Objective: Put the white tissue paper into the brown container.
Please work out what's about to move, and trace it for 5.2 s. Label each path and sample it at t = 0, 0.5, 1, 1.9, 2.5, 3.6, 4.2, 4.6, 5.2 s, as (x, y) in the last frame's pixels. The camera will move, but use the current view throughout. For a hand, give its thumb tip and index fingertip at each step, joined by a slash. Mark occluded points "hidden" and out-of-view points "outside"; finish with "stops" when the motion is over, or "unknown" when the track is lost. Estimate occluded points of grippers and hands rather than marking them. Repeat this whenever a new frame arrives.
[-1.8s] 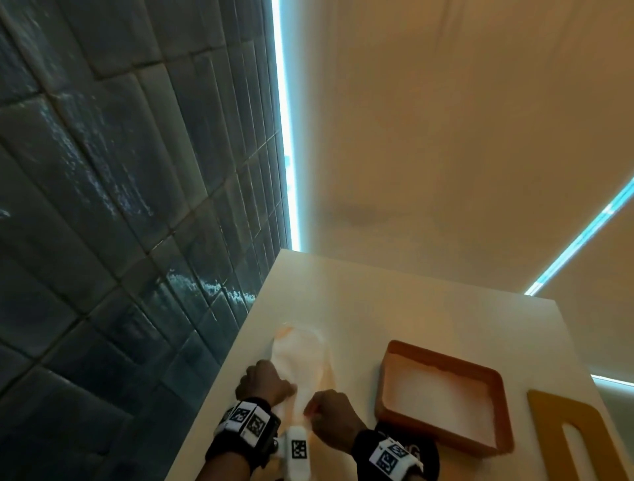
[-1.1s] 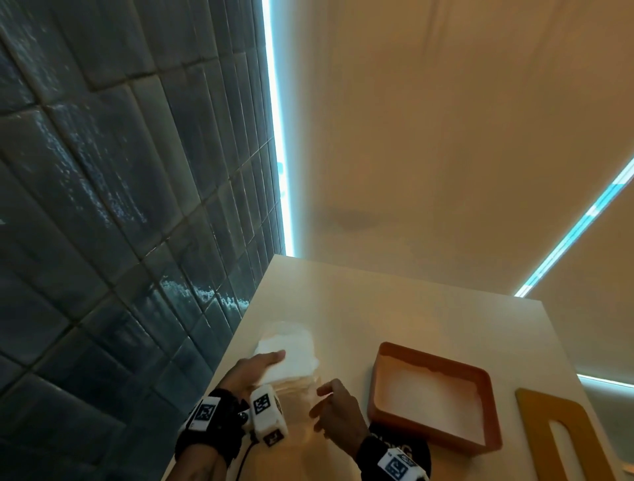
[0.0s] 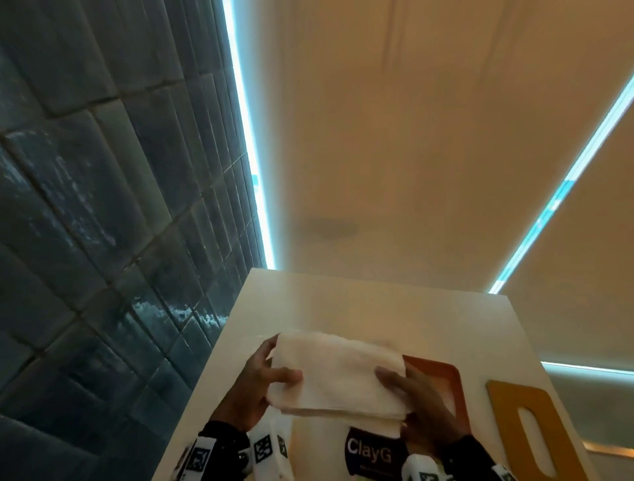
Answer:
white tissue stack: (339, 375) (394, 362) (408, 365) (415, 393) (415, 389) (412, 390) stops
left hand: (300, 380)/(294, 339) (354, 335)/(339, 302) (364, 335)/(351, 306) (371, 377)/(352, 348) (376, 388)/(378, 354) (386, 388)/(377, 370) (257, 416)/(245, 411) (276, 404)/(254, 406) (260, 393)/(249, 395)
right hand: (376, 374)/(369, 364) (428, 360)/(443, 321) (451, 343)/(464, 323) (445, 393)/(464, 362) (437, 385)/(456, 343) (428, 406)/(434, 395) (286, 427)/(271, 427) (288, 432)/(281, 438) (290, 434)/(283, 437)

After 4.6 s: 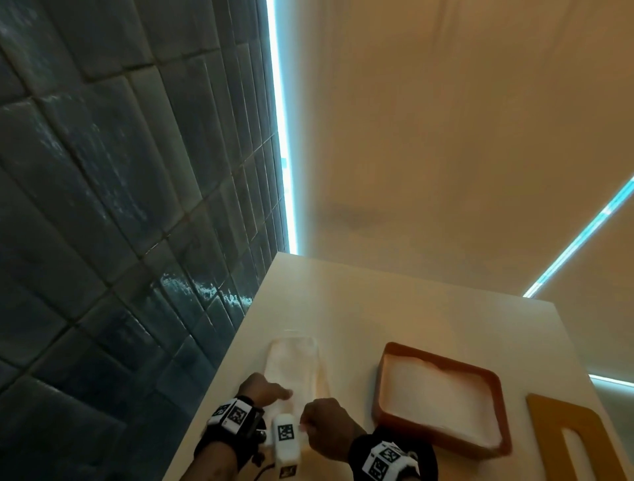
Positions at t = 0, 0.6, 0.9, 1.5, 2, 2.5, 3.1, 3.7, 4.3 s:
white tissue stack: (293, 377) (292, 375) (296, 374) (295, 369) (287, 358) (291, 364) (330, 363) (452, 359) (467, 374)
left hand: (298, 394)/(275, 392) (283, 381)/(270, 381) (284, 381)/(270, 378) (300, 391)/(272, 386) (284, 359)/(275, 366) (308, 364)/(282, 367) (297, 347)/(289, 334) (390, 315)/(384, 313) (403, 354)/(405, 326)
right hand: (309, 424)/(303, 429) (313, 427)/(305, 428) (310, 429)/(315, 435) (306, 423)/(302, 430) (301, 423)/(294, 414) (306, 350)/(287, 383) (356, 381)/(351, 366) (484, 345)/(494, 340) (498, 379)/(506, 343)

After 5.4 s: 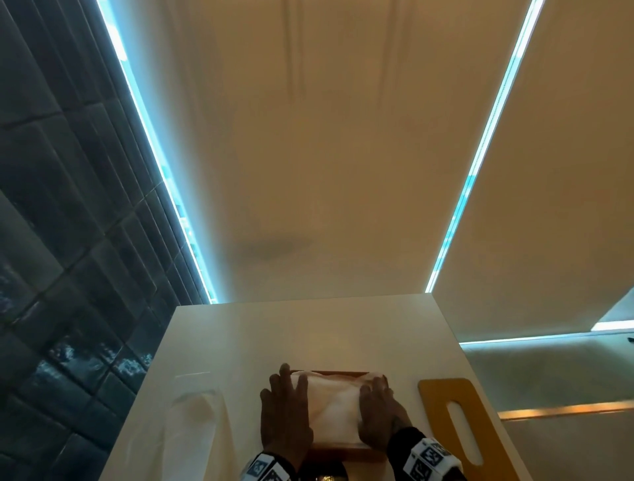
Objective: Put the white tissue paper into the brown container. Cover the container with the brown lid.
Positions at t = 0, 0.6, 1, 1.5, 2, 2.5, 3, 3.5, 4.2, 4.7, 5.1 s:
thin white tissue stack: (191, 436) (191, 436) (191, 436) (188, 435) (167, 445) (273, 410) (328, 403) (330, 409) (345, 411) (326, 405) (326, 405)
brown slotted lid: (465, 432) (465, 432) (465, 432) (465, 432) (465, 432) (465, 432) (465, 432) (465, 432) (463, 431) (339, 390) (332, 403)
left hand: (299, 419)/(303, 371) (306, 415)/(302, 384) (303, 419)/(306, 386) (199, 461)/(157, 453) (188, 431)/(167, 439) (270, 389)/(273, 379) (296, 403)/(297, 372) (303, 410)/(308, 388) (323, 410)/(327, 380) (330, 443)/(317, 392) (311, 446)/(317, 408)
right hand: (367, 416)/(367, 390) (357, 419)/(364, 380) (357, 414)/(352, 380) (338, 409)/(339, 378) (275, 421)/(275, 422) (291, 423)/(294, 418) (372, 378)/(381, 389) (348, 408)/(351, 386) (431, 439)/(451, 427) (342, 434)/(348, 404) (336, 443)/(342, 419)

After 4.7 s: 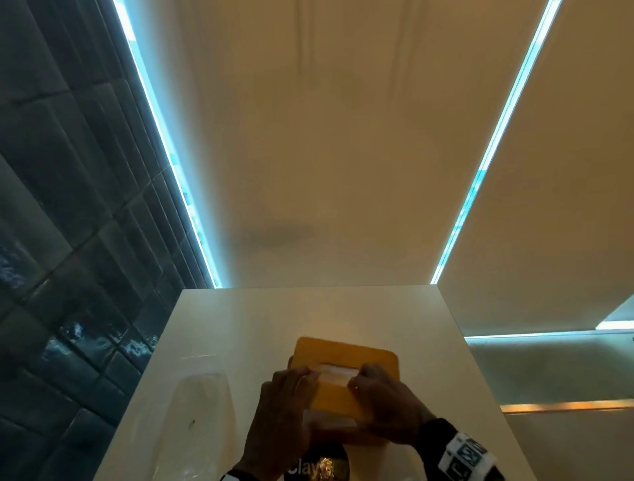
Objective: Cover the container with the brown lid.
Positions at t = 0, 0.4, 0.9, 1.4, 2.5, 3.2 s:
brown slotted lid: (343, 377) (335, 389) (336, 391) stops
left hand: (332, 427)/(320, 378) (314, 429)/(320, 394) (319, 429)/(325, 395) (323, 431)/(325, 393) (328, 393)/(323, 382) (330, 391)/(325, 380)
right hand: (345, 419)/(351, 391) (338, 428)/(345, 405) (346, 426)/(346, 406) (353, 423)/(347, 406) (341, 387)/(347, 393) (348, 384)/(349, 384)

